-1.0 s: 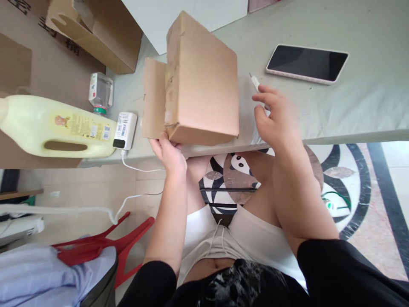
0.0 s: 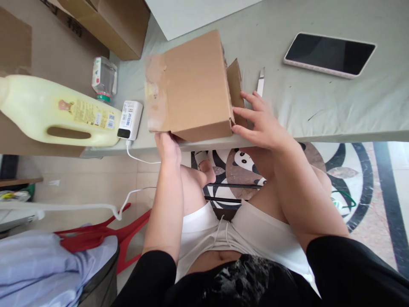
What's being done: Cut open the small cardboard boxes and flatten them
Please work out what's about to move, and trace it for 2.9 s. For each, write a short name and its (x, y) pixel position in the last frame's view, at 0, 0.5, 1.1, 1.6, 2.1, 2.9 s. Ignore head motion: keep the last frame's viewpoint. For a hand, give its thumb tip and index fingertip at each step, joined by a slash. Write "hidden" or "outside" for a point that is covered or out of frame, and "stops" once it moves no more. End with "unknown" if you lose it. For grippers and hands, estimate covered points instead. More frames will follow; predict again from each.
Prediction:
small brown cardboard box with torn tape: (192, 90) (200, 84) (197, 86) (197, 83) (199, 81) (203, 80)
left hand: (163, 119)/(172, 121) (154, 121)/(178, 117) (157, 116)/(174, 120) (166, 117)/(175, 122) (163, 115)/(175, 121) unknown
right hand: (231, 129)/(229, 113) (226, 130)/(232, 102) (222, 129)/(238, 107) stops

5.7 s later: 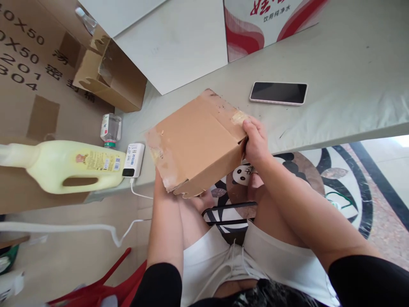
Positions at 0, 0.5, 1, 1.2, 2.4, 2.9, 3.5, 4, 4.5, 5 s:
small brown cardboard box with torn tape: (198, 142) (181, 131) (200, 153) (203, 151) hidden hidden hidden hidden hidden hidden
longer brown cardboard box with tabbed flaps: (112, 78) (112, 78) (112, 78) (112, 78) (112, 78) (112, 78) (112, 78) (56, 125) (118, 147) (160, 112)
right hand: (243, 120)/(236, 128) (233, 123)/(229, 134) (222, 132)/(225, 127) (230, 124)/(239, 108) unknown

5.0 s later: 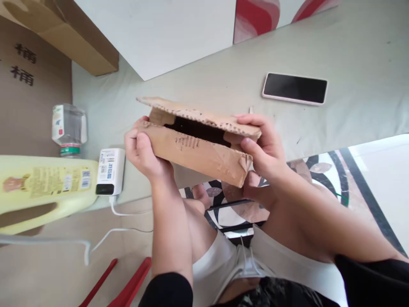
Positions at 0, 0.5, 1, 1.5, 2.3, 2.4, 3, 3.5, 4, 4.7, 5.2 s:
white utility knife: (251, 111) (251, 111) (251, 111) (251, 111) (251, 111) (251, 111) (251, 111) (251, 111) (251, 111) (254, 114) (229, 207)
longer brown cardboard box with tabbed flaps: (198, 143) (195, 139) (200, 141) (163, 106) (200, 96) (200, 99) (186, 109) (185, 110) (186, 110) (192, 109) (195, 109)
left hand: (137, 132)/(149, 133) (150, 143)/(144, 125) (147, 148)/(154, 133) unknown
right hand: (244, 145)/(237, 120) (255, 160)/(235, 139) (254, 151)/(234, 123) (232, 140)/(213, 133) (246, 155)/(226, 123) (245, 156)/(225, 126) (219, 171)/(208, 155) (223, 165)/(210, 157) (229, 160)/(216, 150) (254, 124)/(245, 114) (221, 192)/(216, 188)

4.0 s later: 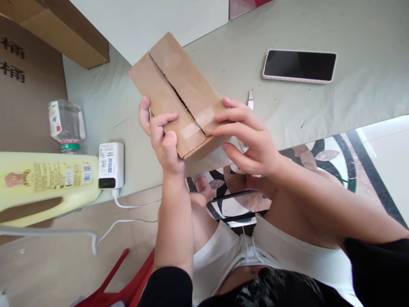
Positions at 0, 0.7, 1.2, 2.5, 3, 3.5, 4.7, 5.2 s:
white utility knife: (251, 101) (253, 94) (226, 184) (238, 171) (251, 178) (240, 109) hidden hidden
longer brown cardboard box with tabbed flaps: (181, 97) (181, 98) (181, 102) (184, 100) (183, 101) (159, 95) (185, 89) (198, 111)
left hand: (165, 129)/(177, 122) (170, 136)/(176, 121) (168, 137)/(177, 120) (171, 135)/(180, 122) (192, 158)/(167, 114) (119, 139)/(139, 106) (131, 129)/(146, 137) unknown
right hand: (226, 145)/(212, 137) (252, 107)/(243, 97) (215, 176)/(211, 173) (222, 154)/(215, 162) (226, 168)/(220, 174) (235, 129)/(231, 104) (226, 119)/(231, 103) (261, 97)/(246, 106)

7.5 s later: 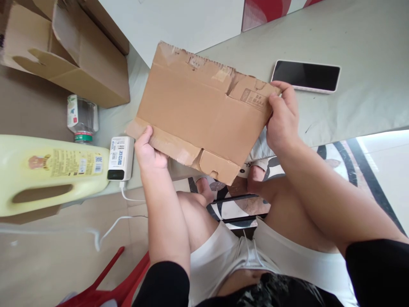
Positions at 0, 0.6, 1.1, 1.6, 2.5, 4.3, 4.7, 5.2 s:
longer brown cardboard box with tabbed flaps: (201, 113) (201, 108) (198, 93) (182, 67) (201, 74) (202, 84) (211, 90) outside
left hand: (150, 125)/(151, 124) (141, 121)/(150, 121) (153, 120)/(163, 116) (147, 122)/(165, 108) (156, 119)/(178, 106) (175, 114)/(180, 114) (165, 114)/(167, 114) (166, 113)/(176, 117)
right hand: (268, 94)/(266, 88) (241, 114)/(238, 110) (248, 103)/(244, 101) (202, 174)/(183, 149) (202, 171)/(189, 158) unknown

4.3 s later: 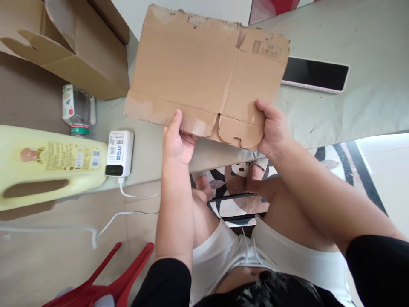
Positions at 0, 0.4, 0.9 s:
longer brown cardboard box with tabbed flaps: (208, 77) (218, 83) outside
left hand: (178, 108)/(183, 108) (167, 107)/(169, 108) (169, 106)/(179, 112)

